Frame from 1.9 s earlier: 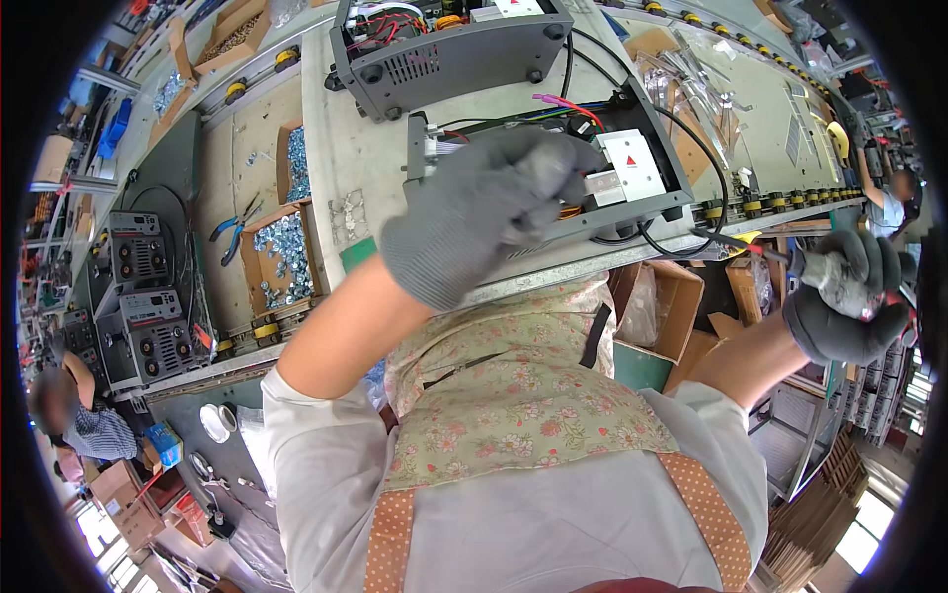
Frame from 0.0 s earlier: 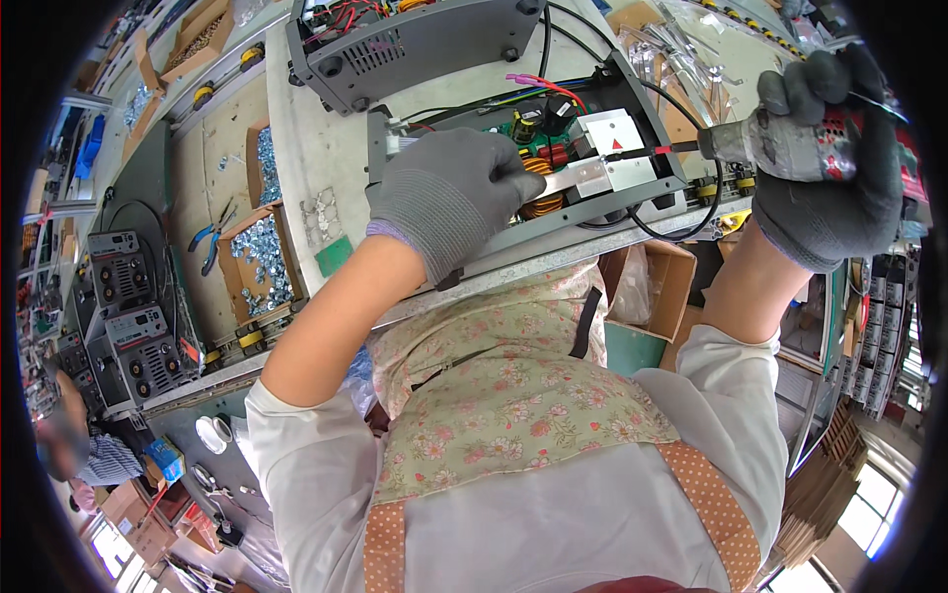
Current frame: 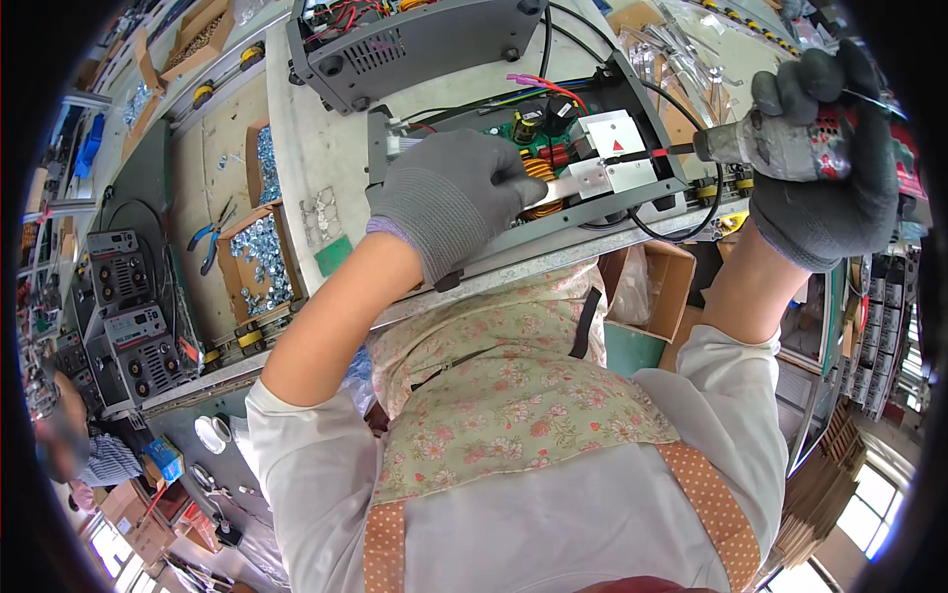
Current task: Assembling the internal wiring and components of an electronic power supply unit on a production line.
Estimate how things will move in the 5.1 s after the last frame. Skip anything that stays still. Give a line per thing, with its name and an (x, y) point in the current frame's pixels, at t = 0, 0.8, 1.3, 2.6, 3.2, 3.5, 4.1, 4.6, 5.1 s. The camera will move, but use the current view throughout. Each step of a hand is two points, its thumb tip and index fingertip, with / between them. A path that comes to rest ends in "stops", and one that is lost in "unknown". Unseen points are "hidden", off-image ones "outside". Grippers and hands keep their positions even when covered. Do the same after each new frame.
red and grey pneumatic screwdriver: (797, 145) (773, 144) (727, 129) (829, 87) (827, 105) (824, 101) (812, 91) (818, 106) (785, 139)
flat silver metal strip: (557, 190) (550, 189) (551, 190) (502, 210) stops
left hand: (533, 188)/(503, 184) (535, 188)/(502, 189) (540, 186)/(502, 200) (548, 66)/(558, 99) (536, 53)/(554, 89) (538, 55)/(562, 91) (539, 50)/(555, 86) (495, 38)/(535, 86) (520, 92)/(541, 78)

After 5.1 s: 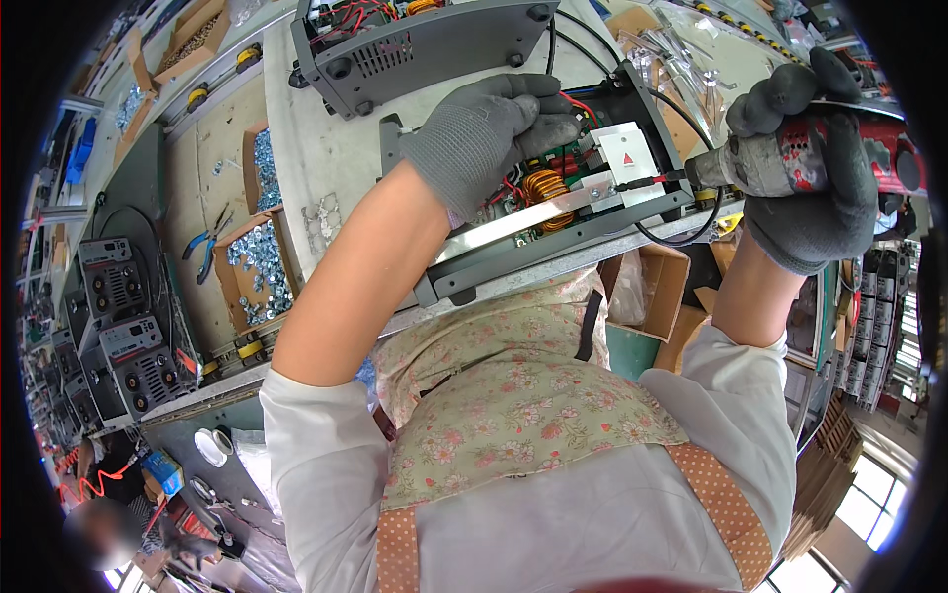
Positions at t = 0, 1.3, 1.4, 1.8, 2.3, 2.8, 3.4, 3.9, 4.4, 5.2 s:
red and grey pneumatic screwdriver: (792, 157) (794, 120) (836, 113) (816, 60) (775, 31) (761, 45) (752, 43) (730, 19) outside outside
left hand: (534, 101)/(552, 87) (546, 89)/(547, 95) (556, 78)/(567, 103) (547, 72)/(565, 103) (522, 41)/(549, 93) (421, 12)/(365, 57) (439, 31)/(368, 77) (426, 18)/(392, 45) stops
right hand: (856, 163)/(818, 58) (769, 130)/(745, 46) unknown

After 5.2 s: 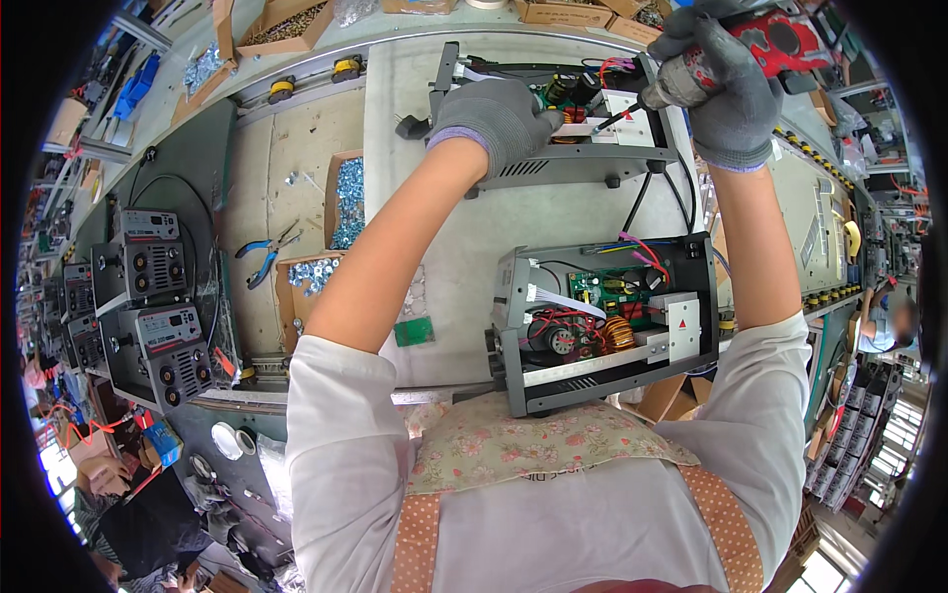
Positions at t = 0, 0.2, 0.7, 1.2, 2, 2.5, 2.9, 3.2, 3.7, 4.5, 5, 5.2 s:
red and grey pneumatic screwdriver: (711, 67) (689, 55) (752, 91) (744, 116) (752, 117) (737, 103) (726, 96) (717, 80) (687, 60) (683, 43) (701, 29) (780, 100)
flat silver metal strip: (567, 130) (564, 130) (572, 132) (571, 132) (570, 133) (568, 132) (568, 131) (569, 133) (569, 134) (570, 133) (528, 129) (528, 129)
left hand: (556, 119)/(515, 137) (554, 116)/(514, 134) (558, 122)/(517, 136) (557, 122)/(514, 138) (558, 120)/(517, 136) (555, 119)/(515, 135) (560, 119)/(518, 137) (559, 121)/(519, 135) (559, 123)/(520, 136) (559, 119)/(519, 136) (408, 41)/(396, 45) (456, 64)/(435, 54)
right hand: (732, 33)/(713, 16) (692, 18)/(685, 19) (780, 76)/(760, 26) (775, 101)/(755, 56) (780, 102)/(767, 66) (739, 79)/(724, 51) (746, 68)/(716, 43) (728, 56)/(704, 28) (685, 13)/(678, 15) (670, 15)/outside outside (806, 57)/(785, 41)

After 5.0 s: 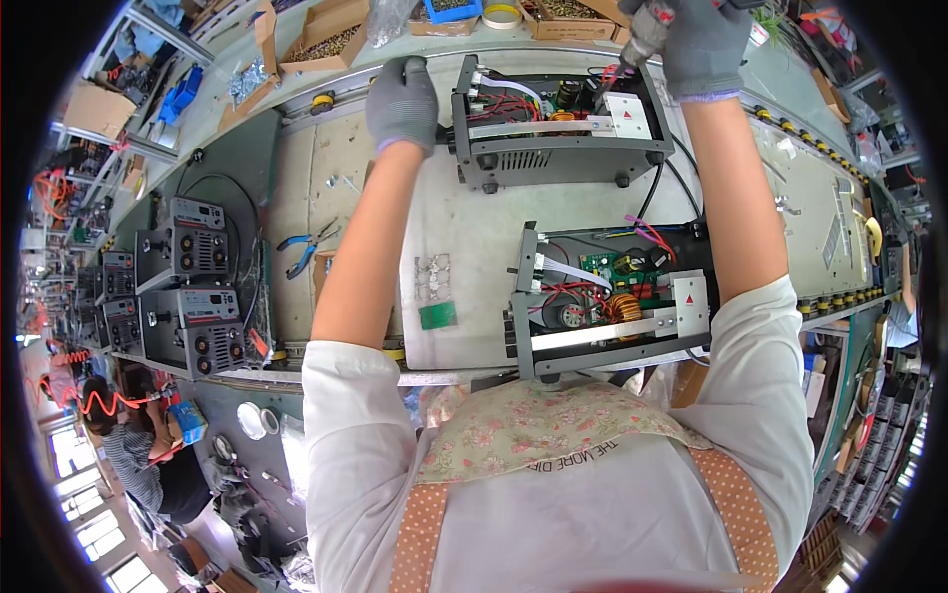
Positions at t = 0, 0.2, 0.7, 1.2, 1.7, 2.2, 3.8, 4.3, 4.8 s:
red and grey pneumatic screwdriver: (655, 18) (727, 60) (822, 236) (844, 264) (829, 230) (804, 213) (661, 47) (664, 42) (653, 42)
left hand: (432, 57)/(423, 62) (475, 77)/(458, 70) (489, 73)/(471, 65) (471, 50)/(468, 43) (611, 166)/(616, 172) (597, 168)/(610, 195) (455, 191)/(477, 197) (418, 193)/(443, 187) (371, 205)/(369, 192)
right hand: outside (738, 15)/(720, 8) (855, 237)/(854, 191) (890, 268)/(881, 219) (884, 247)/(874, 184) (870, 234)/(862, 162) (670, 12)/(661, 10) (659, 13)/outside outside

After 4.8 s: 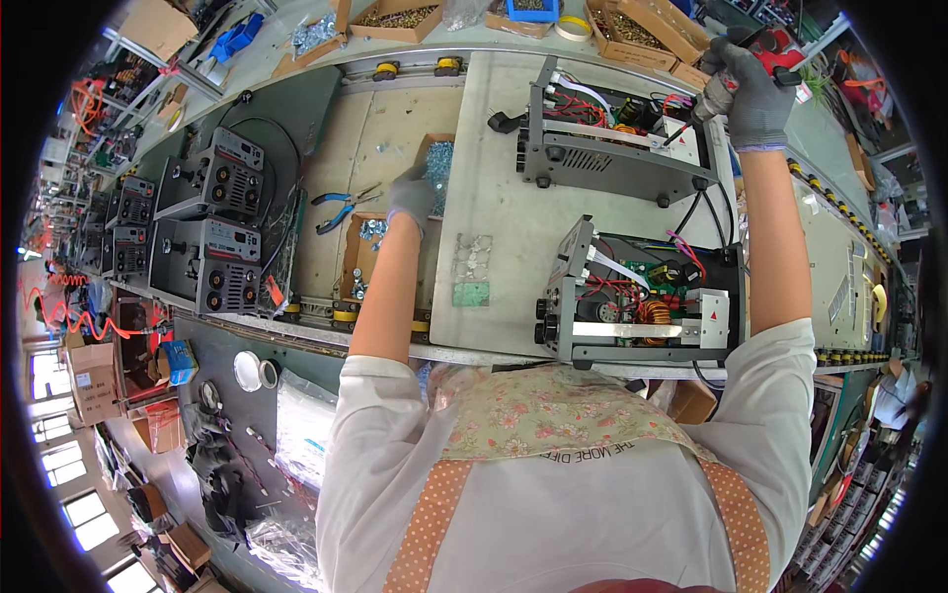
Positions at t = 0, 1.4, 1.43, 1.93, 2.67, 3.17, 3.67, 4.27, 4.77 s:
red and grey pneumatic screwdriver: (726, 85) (700, 297) (706, 293) (720, 327) (706, 330) (696, 325) (697, 323) (729, 197) (668, 125)
left hand: (421, 175)/(421, 163) (621, 359)/(624, 316) (608, 374)/(605, 317) (580, 335)/(554, 270) (557, 324)/(546, 279) (563, 311)/(539, 274) (556, 330)/(575, 317) (526, 290)/(527, 208) (555, 183)/(520, 94)
right hand: (728, 47)/(721, 32) (709, 351)/(698, 301) (718, 343)/(708, 293) (734, 361)/(714, 298) (728, 356)/(705, 288) (711, 345)/(693, 288) (721, 340)/(695, 289) (750, 233)/(732, 167) (696, 148)/(667, 104)

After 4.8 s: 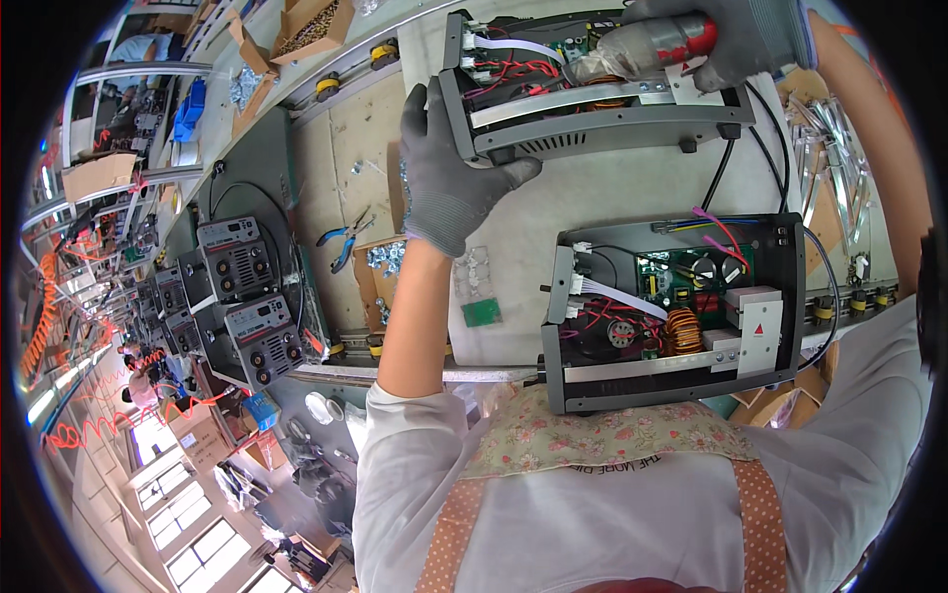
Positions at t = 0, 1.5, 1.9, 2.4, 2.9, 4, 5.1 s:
red and grey pneumatic screwdriver: (652, 47) (679, 31) (904, 305) (814, 425) (808, 434) (797, 358) hidden
open grey power supply chassis: (674, 316) (674, 316) (674, 316) (674, 316) (674, 316) (679, 309) (644, 327)
flat silver metal strip: (641, 366) (641, 366) (641, 366) (641, 366) (641, 366) (641, 366) (596, 399)
left hand: (530, 171)/(439, 81) (521, 157)/(493, 107) (485, 93)/(462, 53) outside/(499, 10) outside (531, 214)/(564, 183) (643, 272)/(662, 244)
right hand: (704, 73)/(641, 15) (733, 61)/outside unknown

